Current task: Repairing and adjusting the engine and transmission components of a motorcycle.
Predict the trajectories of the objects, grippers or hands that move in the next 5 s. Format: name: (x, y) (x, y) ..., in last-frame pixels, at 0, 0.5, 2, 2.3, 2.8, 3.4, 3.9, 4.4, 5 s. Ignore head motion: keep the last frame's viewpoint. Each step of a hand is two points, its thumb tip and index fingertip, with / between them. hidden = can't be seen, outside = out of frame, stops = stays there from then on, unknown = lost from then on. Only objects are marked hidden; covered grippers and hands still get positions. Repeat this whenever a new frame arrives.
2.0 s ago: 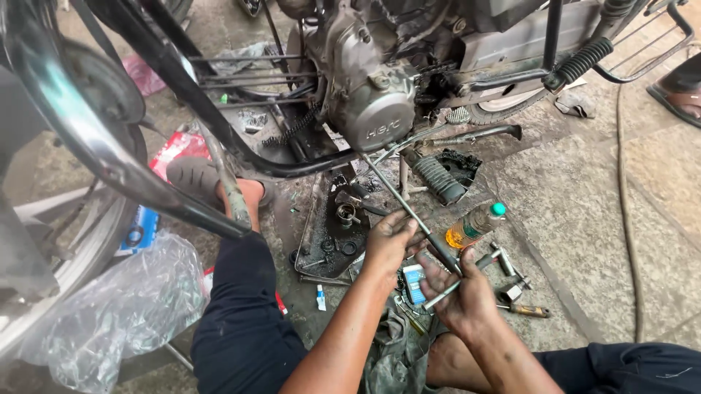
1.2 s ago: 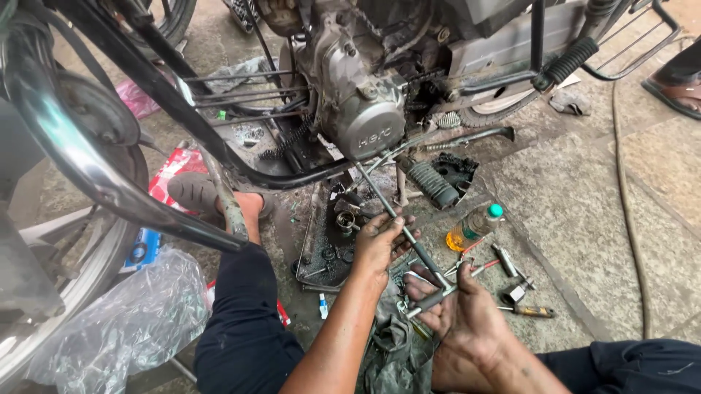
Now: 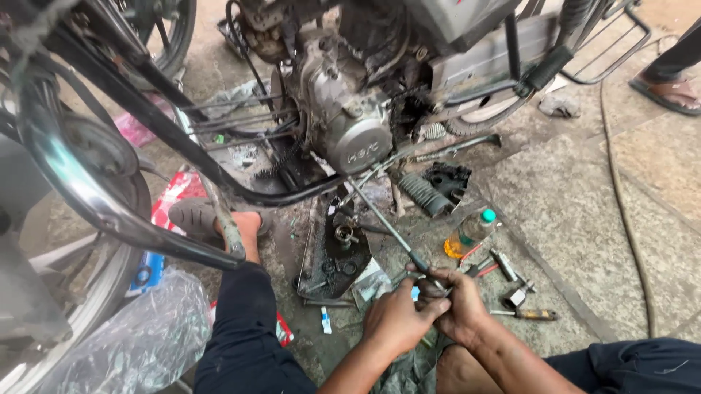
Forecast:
T-handle socket wrench with black grip: (402, 243) (387, 238) (400, 222) (406, 241) (406, 250) (399, 237) (399, 238) (401, 238) (390, 217)
left hand: (444, 304)/(419, 287) (401, 285)/(400, 278) (505, 225)/(484, 213) (381, 290)/(410, 294) (431, 306)/(426, 306) (427, 297)/(429, 297) (429, 295)/(428, 301) (423, 301)/(416, 243) (398, 261)/(416, 237)
right hand: (434, 269)/(411, 268) (400, 266)/(421, 277) (416, 236)/(405, 253) (421, 245)/(408, 263) (415, 270)/(426, 258) (407, 254)/(421, 261) (406, 257)/(418, 260) (418, 277)/(417, 255) (405, 248)/(407, 223)

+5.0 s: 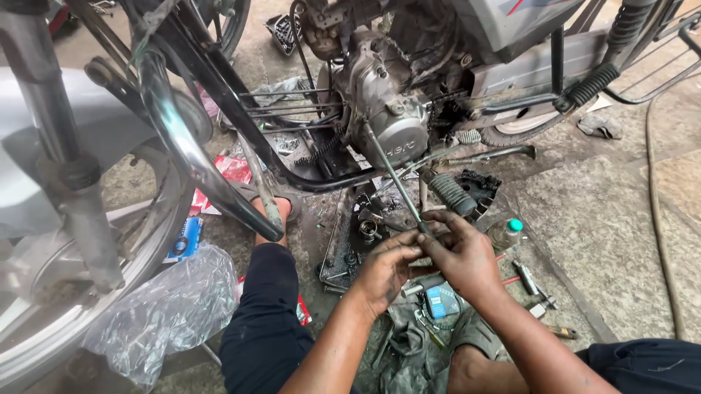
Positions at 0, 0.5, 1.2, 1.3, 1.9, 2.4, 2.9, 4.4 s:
T-handle socket wrench with black grip: (412, 208) (431, 205) (437, 201) (433, 198) (434, 201) (426, 197) (434, 197) (439, 196)
left hand: (416, 249)/(435, 230) (441, 224)/(453, 218) (444, 201)/(456, 202) (439, 202)/(448, 206) (439, 202)/(448, 199) (434, 196)/(435, 195) (443, 195)/(436, 179) (437, 201)/(447, 192)
right hand: (424, 238)/(427, 216) (488, 212)/(478, 209) (537, 257)/(525, 251) (533, 264)/(526, 257) (504, 279)/(511, 267) (497, 280)/(504, 267) (490, 278)/(498, 262) (488, 270)/(510, 242)

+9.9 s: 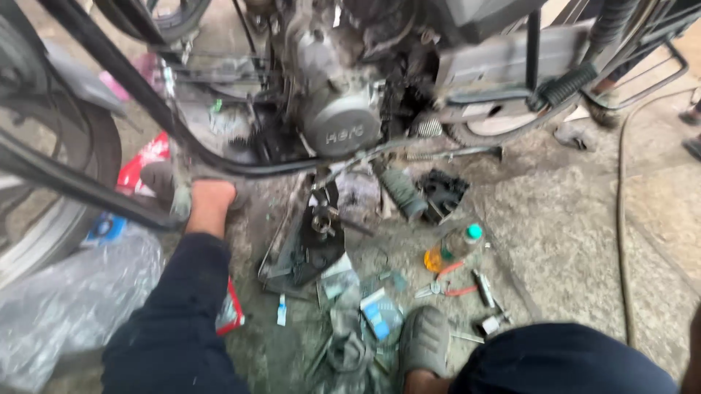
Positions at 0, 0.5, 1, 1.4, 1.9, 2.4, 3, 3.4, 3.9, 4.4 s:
T-handle socket wrench with black grip: hidden hidden (240, 184) (350, 236) (350, 234) (355, 232) (361, 225) (358, 216) (359, 225) (361, 228)
left hand: (243, 155)/(227, 135) (244, 160)/(233, 149) (303, 314)/(320, 318) (357, 232)/(377, 253) (354, 220)/(375, 237) (346, 222)/(373, 236) (362, 220)/(377, 226) (358, 213)/(374, 223) stops

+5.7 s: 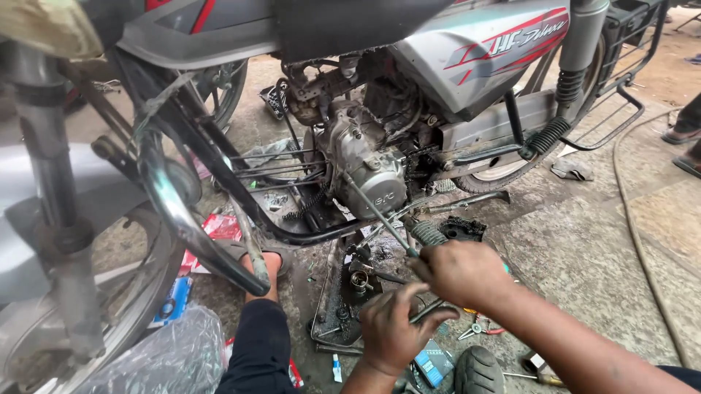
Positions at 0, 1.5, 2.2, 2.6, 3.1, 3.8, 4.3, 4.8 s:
T-handle socket wrench with black grip: (404, 244) (423, 245) (444, 240) (471, 229) (477, 225) (472, 229) (457, 225) (434, 218)
left hand: (456, 314)/(422, 282) (559, 250)/(532, 226) (425, 263)/(417, 254) (456, 246)/(470, 244) (483, 225)/(487, 226) (486, 230)/(486, 231) (470, 228)/(476, 229) (440, 218)/(452, 217)
right hand: (415, 261)/(435, 265) (414, 241)/(403, 243) (452, 272)/(457, 263) (502, 233)/(479, 246) (517, 269)/(542, 231) (497, 258)/(493, 263) (475, 260)/(474, 243) (447, 257)/(460, 248)

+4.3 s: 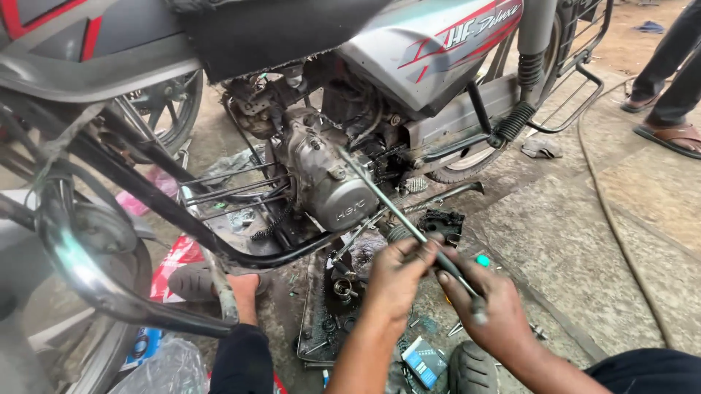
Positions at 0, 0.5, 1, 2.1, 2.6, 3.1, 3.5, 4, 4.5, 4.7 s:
T-handle socket wrench with black grip: (424, 241) (399, 238) (400, 228) (389, 233) (390, 231) (392, 217) (397, 219) (388, 227) (396, 216) (397, 216)
left hand: (438, 243)/(444, 242) (404, 239)/(418, 235) (402, 229)/(419, 233) (401, 232)/(408, 230) (398, 223)/(397, 230) (405, 228)/(416, 219) (408, 226)/(412, 232) (408, 224)/(401, 232) (402, 218)/(407, 220) (405, 212)/(406, 226)
right hand: (445, 277)/(444, 258) (416, 279)/(428, 266) (513, 286)/(422, 352) (467, 320)/(473, 292) (451, 292)/(463, 278) (445, 268)/(443, 272) (442, 269)/(449, 242) (452, 289)/(457, 265) (498, 275)/(479, 272) (466, 285)/(469, 254)

